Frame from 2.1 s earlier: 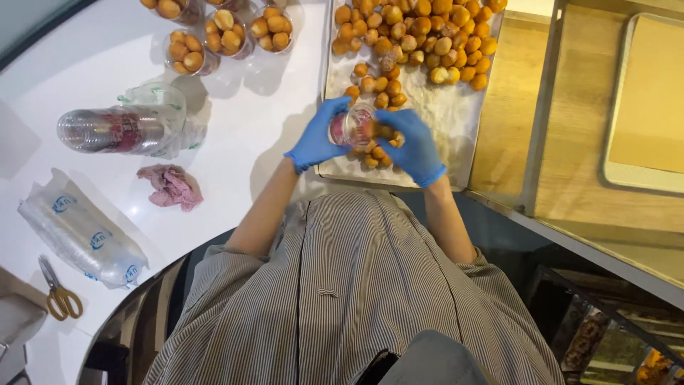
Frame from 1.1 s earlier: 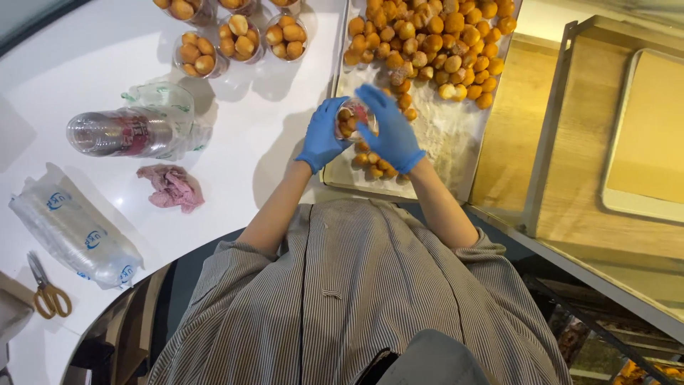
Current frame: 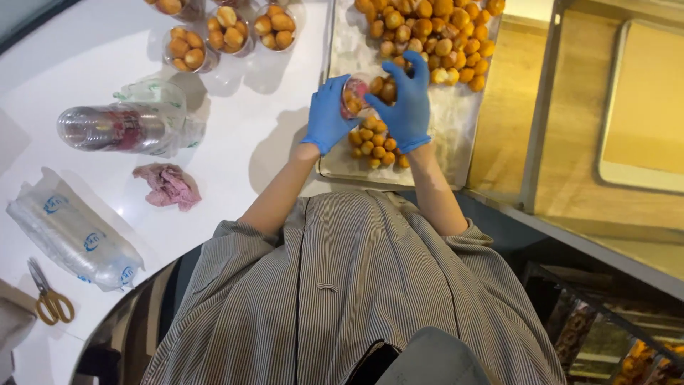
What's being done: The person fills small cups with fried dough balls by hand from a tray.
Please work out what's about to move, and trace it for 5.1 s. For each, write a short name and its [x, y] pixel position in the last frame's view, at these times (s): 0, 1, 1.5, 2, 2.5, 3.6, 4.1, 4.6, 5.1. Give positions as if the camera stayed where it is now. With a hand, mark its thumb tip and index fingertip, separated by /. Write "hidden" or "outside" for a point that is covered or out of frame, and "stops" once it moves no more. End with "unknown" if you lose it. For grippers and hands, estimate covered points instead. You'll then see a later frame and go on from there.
clear plastic cup with red print: [355, 97] [380, 108] [379, 113] [353, 119] [361, 117] [386, 112] [378, 111] [328, 116] [288, 82]
left hand: [359, 119]/[351, 78] [380, 129]/[374, 88] [379, 133]/[375, 94] [369, 135]/[352, 98] [377, 134]/[361, 96] [397, 134]/[385, 90] [390, 132]/[377, 89] [348, 133]/[329, 98] [312, 99]/[277, 73]
right hand: [367, 96]/[387, 68] [390, 113]/[397, 88] [369, 126]/[370, 117] [449, 93]/[466, 69] [437, 131]/[440, 113] [403, 137]/[411, 99] [403, 121]/[411, 94] [336, 135]/[331, 108] [441, 113]/[452, 89]

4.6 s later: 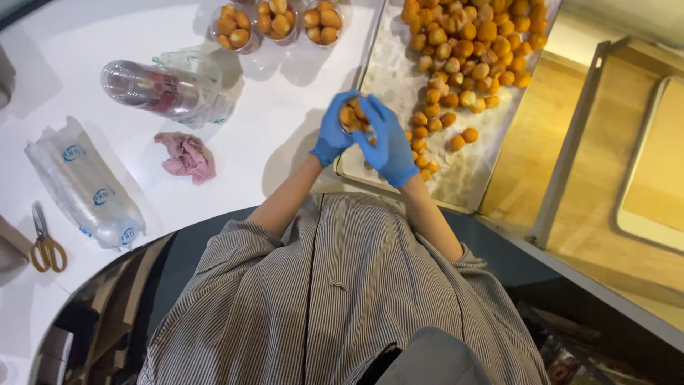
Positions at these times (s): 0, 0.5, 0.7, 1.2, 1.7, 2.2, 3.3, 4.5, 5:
clear plastic cup with red print: [356, 115] [323, 75] [315, 73] stops
clear plastic cup with red print: hidden hidden hidden hidden [231, 73] [169, 66] outside [394, 129] [390, 121]
pair of fried dough balls: [464, 139] [465, 141] [457, 140] [441, 138] [440, 141] [441, 138] [446, 133] [402, 134] [396, 124]
left hand: [372, 135]/[361, 98] [342, 97]/[315, 64] [311, 106]/[282, 86] [138, 92]/[77, 66] [234, 69]/[233, 50] [172, 63]/[157, 37] [3, 78]/outside [392, 150]/[391, 110] [385, 139]/[384, 96]
right hand: [361, 134]/[363, 106] [463, 137]/[478, 116] [450, 146]/[462, 129] [439, 140]/[449, 126] [436, 145]/[447, 128] [306, 97]/[308, 54] [433, 133]/[457, 116] [425, 64]/[454, 45] [431, 99]/[436, 89]

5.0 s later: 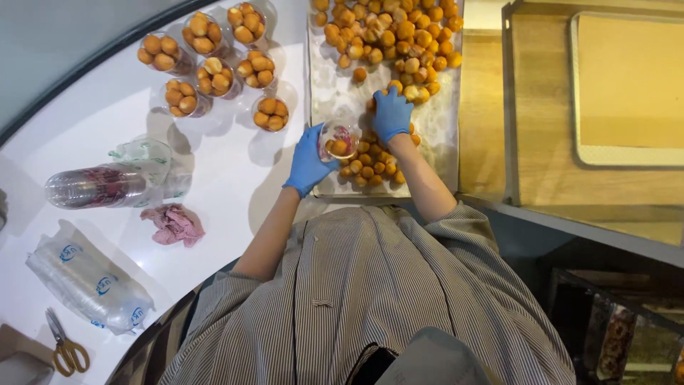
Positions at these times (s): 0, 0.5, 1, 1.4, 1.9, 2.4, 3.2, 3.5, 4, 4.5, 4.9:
clear plastic cup with red print: [339, 142] [366, 123] [358, 126] [340, 129] [348, 137] [363, 138] [354, 146] [343, 147] [360, 147] [362, 145] [344, 143]
left hand: [340, 160]/[325, 123] [371, 140]/[358, 106] [370, 142]/[354, 110] [356, 144]/[330, 110] [362, 156]/[340, 120] [372, 153]/[357, 120] [368, 165]/[355, 126] [357, 159]/[338, 126] [371, 165]/[358, 125] [375, 162]/[365, 127] [358, 158]/[340, 122]
right hand: [378, 108]/[379, 98] [378, 136]/[378, 121] [404, 125]/[408, 102] [380, 188]/[393, 148] [383, 164]/[364, 157] [366, 158]/[366, 122] [363, 157]/[353, 147] [403, 156]/[397, 144] [371, 160]/[366, 138] [374, 151]/[365, 129] [381, 192]/[372, 171]

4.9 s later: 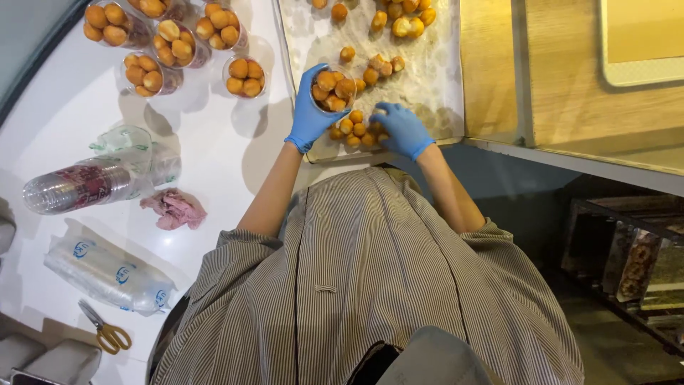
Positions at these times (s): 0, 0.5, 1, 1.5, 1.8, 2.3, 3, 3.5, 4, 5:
clear plastic cup with red print: [333, 91] [337, 89] [360, 86] [357, 82] [359, 85] [357, 90] [254, 133] [199, 85] [190, 83] [190, 83]
left hand: [351, 107]/[325, 66] [354, 108]/[330, 65] [370, 105]/[349, 64] [375, 103]/[350, 60] [376, 105]/[352, 64] [375, 104]/[353, 67] [276, 137]/[239, 124] [227, 93]/[179, 87] [30, 206]/outside [223, 92]/[206, 79]
right hand: [383, 141]/[371, 119] [385, 130]/[381, 109] [356, 106]/[363, 69] [373, 100]/[365, 56] [368, 102]/[366, 68] [351, 110]/[354, 79] [407, 89]/[409, 60] [343, 46]/[336, 10] [334, 51]/[326, 13] [318, 59]/[307, 14]

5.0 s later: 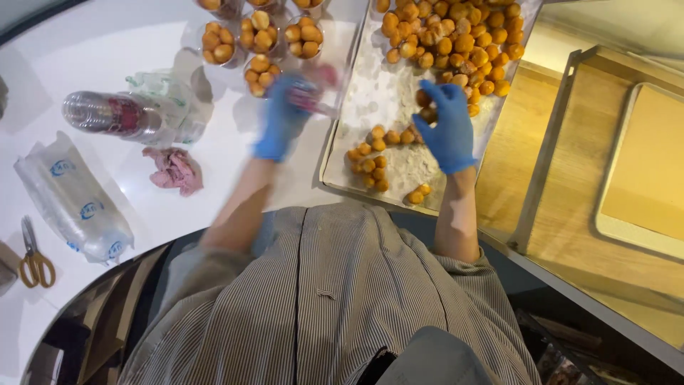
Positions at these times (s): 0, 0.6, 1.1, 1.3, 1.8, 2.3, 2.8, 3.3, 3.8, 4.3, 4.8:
clear plastic cup with red print: [312, 91] [379, 130] [364, 117] [366, 116] [393, 116] [371, 157] [347, 160] [391, 128] [397, 130] [362, 155] [353, 144]
handful of fried dough balls: hidden outside outside [386, 51] [412, 111] [368, 155] [344, 160] hidden hidden hidden hidden
left hand: [317, 102]/[306, 85] [348, 123]/[370, 113] [347, 141]/[367, 106] [354, 144]/[365, 98] [392, 140]/[390, 94] [375, 172]/[372, 135] [356, 174]/[341, 141] [392, 148]/[388, 107] [397, 152]/[394, 108] [369, 172]/[358, 136] [364, 159]/[350, 123]
right hand: [416, 114]/[429, 80] outside [373, 20]/outside [379, 66]/[381, 37] [401, 118]/[418, 83] [392, 105]/[392, 82] [373, 130]/[366, 111] [392, 138]/[401, 109] [391, 137]/[404, 115] [396, 136]/[396, 122] [391, 146]/[380, 132]

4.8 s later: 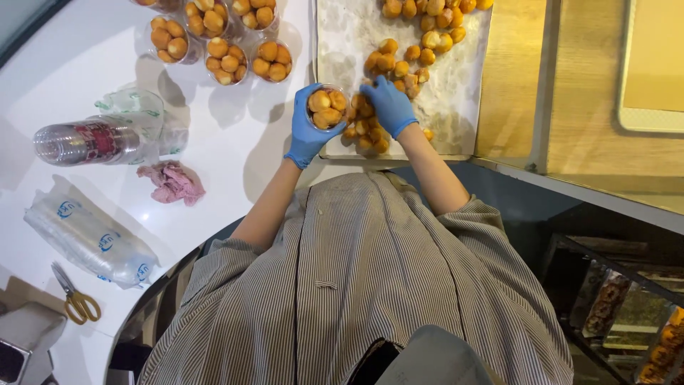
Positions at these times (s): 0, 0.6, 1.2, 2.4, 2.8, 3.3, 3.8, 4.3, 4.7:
clear plastic cup with red print: [327, 108] [350, 96] [358, 91] [216, 112] [188, 92] stops
clear plastic cup with red print: hidden hidden hidden hidden hidden [59, 152] outside [177, 103] [221, 100]
left hand: [346, 120]/[322, 86] [367, 112]/[344, 70] [371, 106]/[351, 68] [244, 112]/[203, 104] [238, 117]/[195, 114] [106, 147]/[23, 131] outside [197, 133]/[127, 95] [235, 133]/[175, 87]
right hand: [376, 97]/[360, 85] [372, 101]/[371, 84] [374, 119]/[365, 107] [405, 91]/[406, 65] [402, 90]/[401, 60] [380, 88]/[364, 65] [384, 97]/[374, 76] [396, 95]/[390, 76] [421, 81]/[429, 58]

